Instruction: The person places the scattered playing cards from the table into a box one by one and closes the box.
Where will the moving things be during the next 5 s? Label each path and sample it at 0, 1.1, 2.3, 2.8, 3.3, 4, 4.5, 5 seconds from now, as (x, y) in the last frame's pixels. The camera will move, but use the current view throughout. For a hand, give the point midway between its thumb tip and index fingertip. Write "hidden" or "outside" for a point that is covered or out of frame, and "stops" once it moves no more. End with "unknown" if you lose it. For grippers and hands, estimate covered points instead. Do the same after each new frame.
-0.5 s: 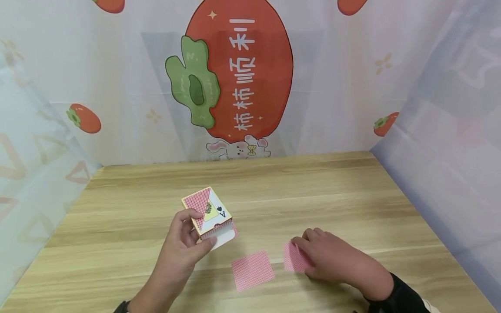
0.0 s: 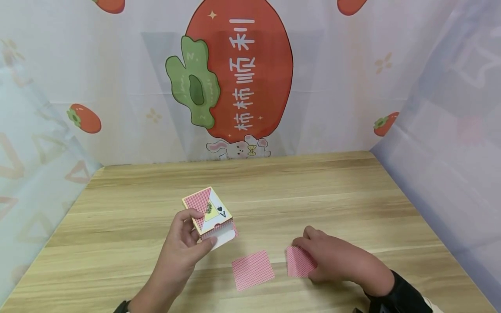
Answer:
playing card box: (207, 213) (209, 214) (213, 217) (215, 218) (219, 221) (227, 226) (206, 213) (198, 209)
red-backed playing card: (305, 262) (280, 298) (252, 250) (238, 248) (240, 251) hidden hidden hidden
left hand: (205, 231) (206, 231) (211, 235) (213, 237) (218, 239) (222, 246) (204, 234) (197, 229)
right hand: (298, 262) (271, 303) (247, 260) (232, 252) (236, 258) (235, 249) (247, 236) (247, 253)

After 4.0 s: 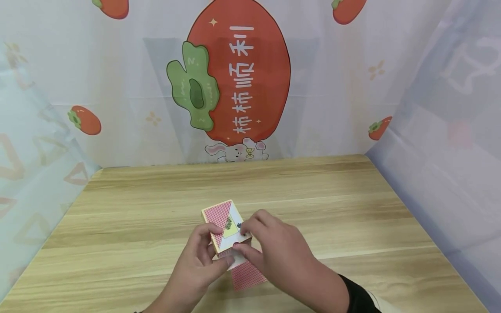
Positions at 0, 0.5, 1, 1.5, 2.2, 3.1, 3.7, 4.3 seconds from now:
playing card box: (226, 226) (206, 213) (199, 210) (196, 208) (198, 210) (200, 212) (202, 212) (205, 213)
red-backed playing card: (249, 272) (249, 272) (249, 272) (250, 273) (249, 288) (246, 302) (245, 306) (259, 256)
left hand: (222, 246) (204, 234) (197, 229) (194, 227) (196, 228) (198, 228) (200, 230) (203, 229)
right hand: (234, 249) (246, 236) (246, 253) (243, 271) (244, 288) outside outside (251, 269)

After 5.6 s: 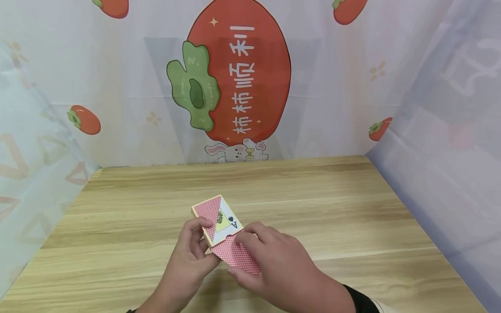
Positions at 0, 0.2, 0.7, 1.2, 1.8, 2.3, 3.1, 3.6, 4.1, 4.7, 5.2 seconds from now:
playing card box: (217, 220) (216, 220) (219, 222) (221, 224) (213, 219) (193, 219) (185, 225) (189, 227) (196, 229) (197, 230) (202, 228)
red-backed playing card: (219, 231) (219, 231) (219, 231) (219, 231) (219, 231) (219, 231) (198, 280) (257, 300) (287, 296) (291, 301) (288, 293)
left hand: (214, 240) (214, 239) (218, 242) (219, 243) (210, 237) (190, 237) (182, 243) (185, 245) (192, 246) (194, 247) (197, 243)
right hand: (229, 258) (232, 259) (227, 261) (228, 257) (236, 231) (234, 227) (193, 279) (251, 309) (277, 302) (279, 302) (272, 289)

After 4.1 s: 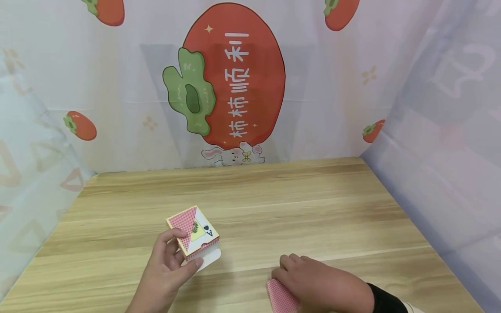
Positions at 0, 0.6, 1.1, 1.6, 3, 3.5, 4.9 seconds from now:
playing card box: (193, 232) (194, 233) (199, 231) (203, 231) (209, 233) (208, 233) (237, 230)
red-backed playing card: (284, 296) (287, 302) (284, 293) (259, 263) (230, 263) (222, 266) hidden
left hand: (189, 249) (192, 250) (195, 247) (199, 247) (207, 250) (206, 251) (218, 242)
right hand: (275, 304) (277, 304) (270, 291) (252, 272) (220, 267) (213, 275) (241, 210)

